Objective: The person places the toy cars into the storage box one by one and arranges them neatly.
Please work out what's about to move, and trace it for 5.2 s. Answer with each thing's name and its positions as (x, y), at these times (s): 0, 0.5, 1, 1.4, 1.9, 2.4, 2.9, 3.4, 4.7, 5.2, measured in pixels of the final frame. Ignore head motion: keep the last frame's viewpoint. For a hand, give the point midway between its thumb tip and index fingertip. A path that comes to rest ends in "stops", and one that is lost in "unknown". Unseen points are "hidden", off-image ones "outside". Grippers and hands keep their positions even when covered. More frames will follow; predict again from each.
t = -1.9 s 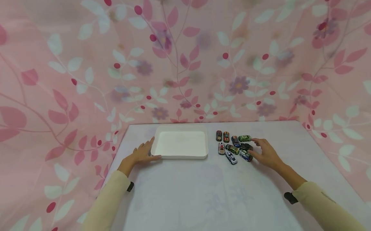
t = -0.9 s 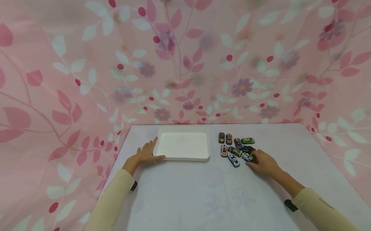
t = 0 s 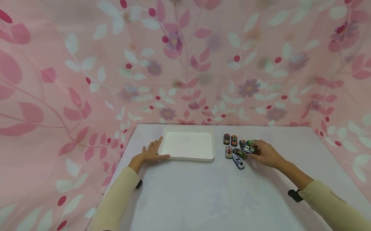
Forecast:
white, green and blue toy car: (249, 150) (239, 145) (219, 137) (206, 139) (197, 140) (187, 144) (179, 146) (172, 147) (170, 148) (168, 147)
right hand: (250, 153) (239, 148) (218, 140) (205, 140) (195, 143) (185, 146) (177, 148) (170, 150) stops

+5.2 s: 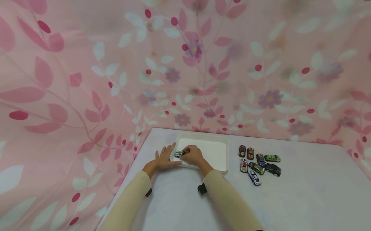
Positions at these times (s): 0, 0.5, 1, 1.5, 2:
right hand: (180, 156) (179, 156) (180, 154) (185, 150) (193, 145)

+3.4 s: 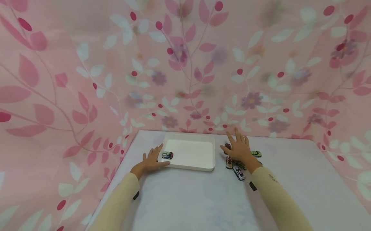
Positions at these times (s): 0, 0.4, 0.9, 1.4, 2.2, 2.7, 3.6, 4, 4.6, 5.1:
bright green toy car: (256, 154) (256, 154) (256, 154) (256, 154) (253, 152) (254, 150) (254, 146) (255, 145) (260, 151) (262, 150)
right hand: (224, 140) (238, 141) (248, 138) (254, 142) (252, 154) (253, 152) (255, 149) (255, 147) (259, 153) (261, 153)

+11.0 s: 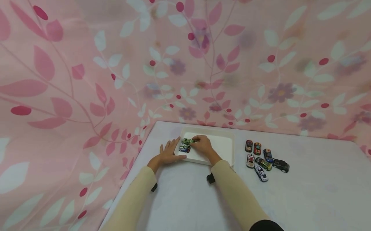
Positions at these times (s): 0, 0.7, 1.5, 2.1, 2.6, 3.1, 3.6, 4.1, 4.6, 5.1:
right hand: (190, 142) (190, 142) (196, 138) (224, 138) (236, 140) (250, 147) (260, 155) (265, 166) stops

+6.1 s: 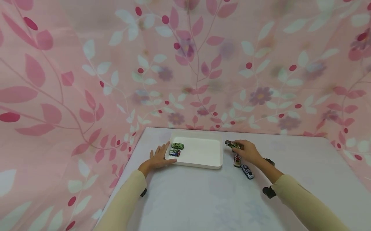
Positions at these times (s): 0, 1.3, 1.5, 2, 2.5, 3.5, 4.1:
black and yellow-green toy car: (233, 145) (198, 139) (194, 140) (186, 141) (183, 141) (179, 139) (179, 140)
right hand: (233, 146) (198, 141) (193, 142) (186, 143) (186, 142) (182, 141) (182, 141)

